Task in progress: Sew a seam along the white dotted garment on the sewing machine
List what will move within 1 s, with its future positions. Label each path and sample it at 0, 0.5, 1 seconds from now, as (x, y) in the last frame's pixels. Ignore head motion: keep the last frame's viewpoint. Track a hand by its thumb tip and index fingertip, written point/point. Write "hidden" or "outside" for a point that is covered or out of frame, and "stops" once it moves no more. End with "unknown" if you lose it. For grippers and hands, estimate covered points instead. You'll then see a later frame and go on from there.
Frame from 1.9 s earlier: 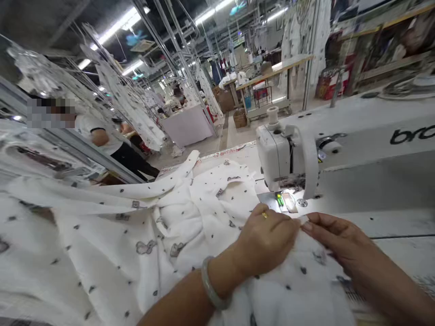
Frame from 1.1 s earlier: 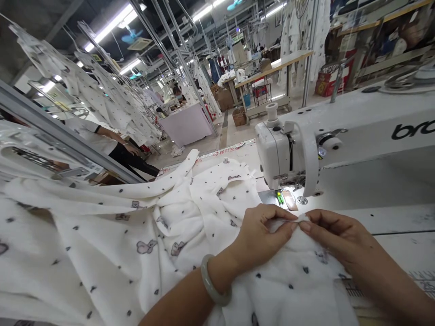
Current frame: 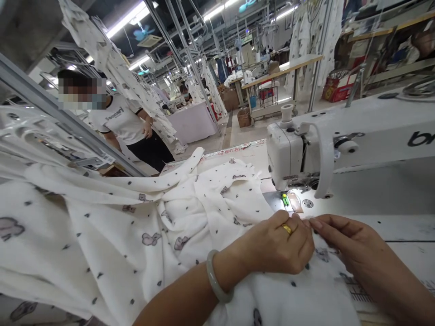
left hand: (301, 238)/(313, 241) (314, 226)/(306, 228) (317, 244)/(303, 232)
right hand: (307, 221)/(306, 228) (314, 228)/(313, 233) (315, 235)/(310, 237)

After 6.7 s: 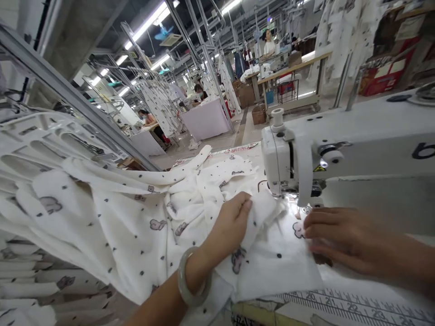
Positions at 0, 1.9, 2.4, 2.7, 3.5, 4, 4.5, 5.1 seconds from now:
white dotted garment: (187, 225) (183, 219) (186, 218) (187, 219) (185, 217) (187, 218) (187, 217) (183, 216)
left hand: (255, 203)/(256, 217) (278, 226)/(287, 216) (271, 228)/(282, 223) (288, 248)/(296, 243) (282, 230)/(283, 234) (290, 237)/(286, 240) (287, 239)/(289, 237) (277, 222)/(284, 221)

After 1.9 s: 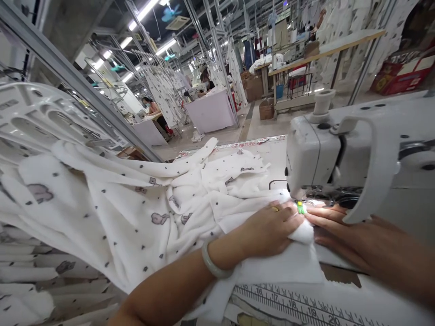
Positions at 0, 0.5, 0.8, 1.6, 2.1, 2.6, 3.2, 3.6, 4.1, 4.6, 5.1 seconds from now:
white dotted garment: (187, 216) (191, 217) (191, 217) (189, 214) (191, 216) (192, 215) (187, 212) (186, 212) (181, 210) (165, 226) (166, 229)
left hand: (293, 231)/(304, 220) (289, 235)/(302, 230) (307, 258)/(315, 253) (300, 237)/(299, 241) (309, 247)/(303, 248) (305, 248)/(307, 245) (292, 227)/(299, 226) (285, 216)/(295, 212) (295, 217)/(295, 208) (240, 263)/(244, 257) (243, 262)/(241, 266)
right hand: (322, 241)/(310, 231) (333, 277)/(321, 274) (334, 287)/(334, 293) (327, 273)/(316, 267) (331, 274)/(327, 279) (337, 264)/(317, 257) (322, 253)/(305, 234) (320, 244)/(295, 217) (324, 244)/(306, 230) (310, 265)/(287, 253) (272, 244)/(258, 239)

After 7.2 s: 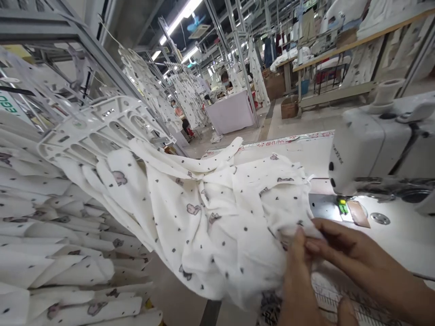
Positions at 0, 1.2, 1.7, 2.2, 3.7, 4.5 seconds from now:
right hand: (305, 250)/(299, 240) (311, 240)/(299, 217) (312, 240)/(302, 230) (309, 236)/(305, 235) (320, 249)/(318, 253) (319, 236)/(318, 230)

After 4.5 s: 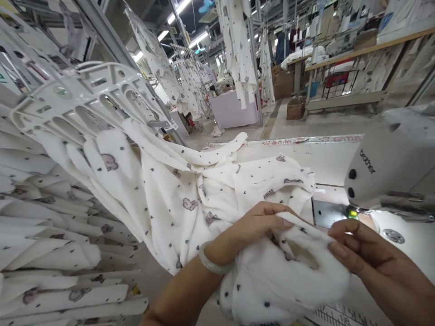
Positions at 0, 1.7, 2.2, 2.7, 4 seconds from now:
white dotted garment: (208, 210) (202, 215) (203, 220) (203, 222) (206, 221)
left hand: (299, 228)/(307, 228) (289, 235)/(278, 237) (305, 299)/(309, 301) (314, 318)/(315, 310) (317, 299)/(321, 293)

